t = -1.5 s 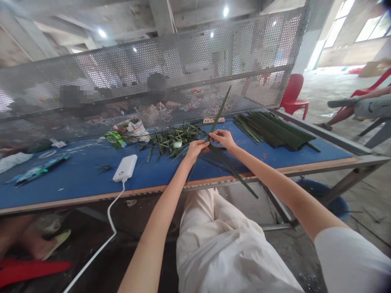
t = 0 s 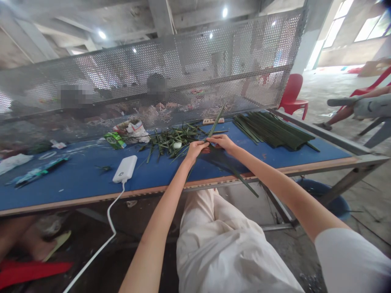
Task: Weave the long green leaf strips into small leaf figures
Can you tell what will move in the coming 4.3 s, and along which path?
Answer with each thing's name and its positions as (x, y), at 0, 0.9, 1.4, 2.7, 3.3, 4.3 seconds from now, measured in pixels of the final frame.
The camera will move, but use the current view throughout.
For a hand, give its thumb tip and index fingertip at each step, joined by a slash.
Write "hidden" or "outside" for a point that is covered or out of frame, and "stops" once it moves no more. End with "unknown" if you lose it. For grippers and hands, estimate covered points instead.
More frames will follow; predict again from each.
left hand: (211, 142)/(210, 146) (210, 142)/(210, 144) (202, 137)/(203, 140) (209, 141)/(208, 142) stops
right hand: (206, 139)/(209, 143) (215, 128)/(214, 128) (214, 132)/(212, 132) (204, 141)/(206, 141) (206, 139)/(208, 138) (206, 138)/(205, 131)

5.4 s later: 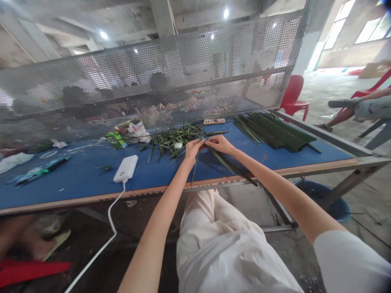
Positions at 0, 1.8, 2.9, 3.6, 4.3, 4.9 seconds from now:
partly woven green leaf strip: (204, 142) (203, 137) (202, 136) (206, 132) (200, 132) (205, 135)
left hand: (207, 138)/(205, 142) (208, 131)/(203, 135) (201, 131)/(203, 132) unknown
right hand: (205, 143)/(207, 147) (202, 137)/(207, 144) (203, 138)/(205, 140) (207, 132)/(208, 134) (208, 137)/(206, 137) (205, 136)/(205, 136)

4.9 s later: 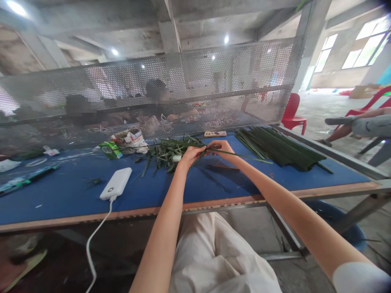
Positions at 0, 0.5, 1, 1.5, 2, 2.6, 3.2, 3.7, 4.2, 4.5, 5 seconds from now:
left hand: (207, 148)/(206, 149) (209, 144)/(210, 146) (210, 146)/(214, 148) (212, 146)/(214, 148) (214, 144)/(214, 148) (213, 144)/(214, 146) (208, 145)/(209, 149) (208, 152)/(210, 152) (213, 146)/(213, 149) (215, 151)/(212, 152) (215, 152)/(212, 153)
right hand: (207, 150)/(207, 149) (208, 146)/(210, 148) (210, 145)/(214, 150) (210, 144)/(213, 148) (210, 142)/(215, 148) (211, 142)/(210, 147) (209, 142)/(208, 149) (209, 145)/(212, 151) (211, 146)/(212, 150) (214, 140)/(217, 146) (227, 131)/(223, 134)

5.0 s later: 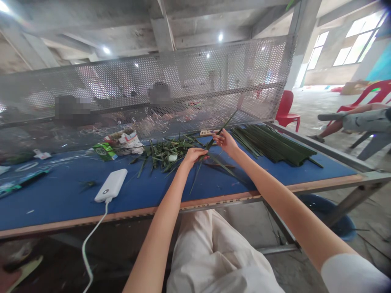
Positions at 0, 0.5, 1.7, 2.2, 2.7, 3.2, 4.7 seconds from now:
partly woven green leaf strip: (208, 147) (201, 147) (205, 146) (198, 146) (200, 146) (199, 145) (203, 146)
left hand: (210, 151)/(207, 152) (203, 146)/(200, 148) (207, 148)/(206, 149) (197, 141)/(197, 144) (200, 143)/(199, 145) (200, 143)/(199, 144) (205, 147)/(205, 147)
right hand: (221, 129)/(218, 133) (212, 143)/(211, 143) (207, 146)/(208, 149) (204, 151)/(197, 145) (202, 149)/(199, 148) (205, 151)/(197, 146) (204, 146)/(207, 146)

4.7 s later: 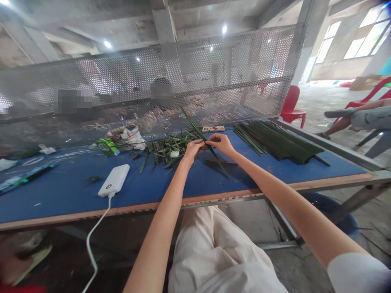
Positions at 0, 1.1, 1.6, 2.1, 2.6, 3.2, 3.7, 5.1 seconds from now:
right hand: (206, 142)/(208, 142) (208, 139)/(209, 143) (201, 144)/(206, 144) (206, 141)/(206, 143) (206, 139)/(212, 147) (206, 141)/(210, 144) (206, 142)/(209, 147) (215, 134)/(213, 130)

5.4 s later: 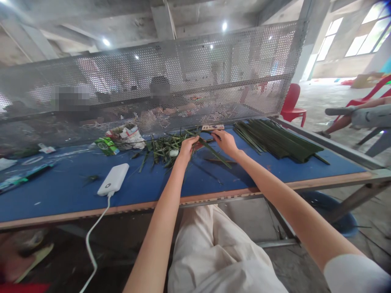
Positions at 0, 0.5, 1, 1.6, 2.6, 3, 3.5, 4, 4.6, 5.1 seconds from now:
left hand: (202, 136)/(203, 139) (209, 140)/(209, 142) (207, 137)/(208, 139) (210, 138)/(210, 142) (207, 137)/(205, 143) (200, 136)/(199, 139) (201, 136)/(200, 139) (201, 136)/(201, 140) (198, 134)/(200, 138) (204, 134)/(202, 136)
right hand: (213, 135)/(210, 135) (208, 133)/(208, 135) (205, 138)/(203, 138) (210, 134)/(210, 136) (207, 140)/(204, 143) (202, 143)/(199, 137) (201, 141)/(203, 139) (201, 145)/(205, 150) (203, 137)/(206, 148) (205, 140)/(204, 140)

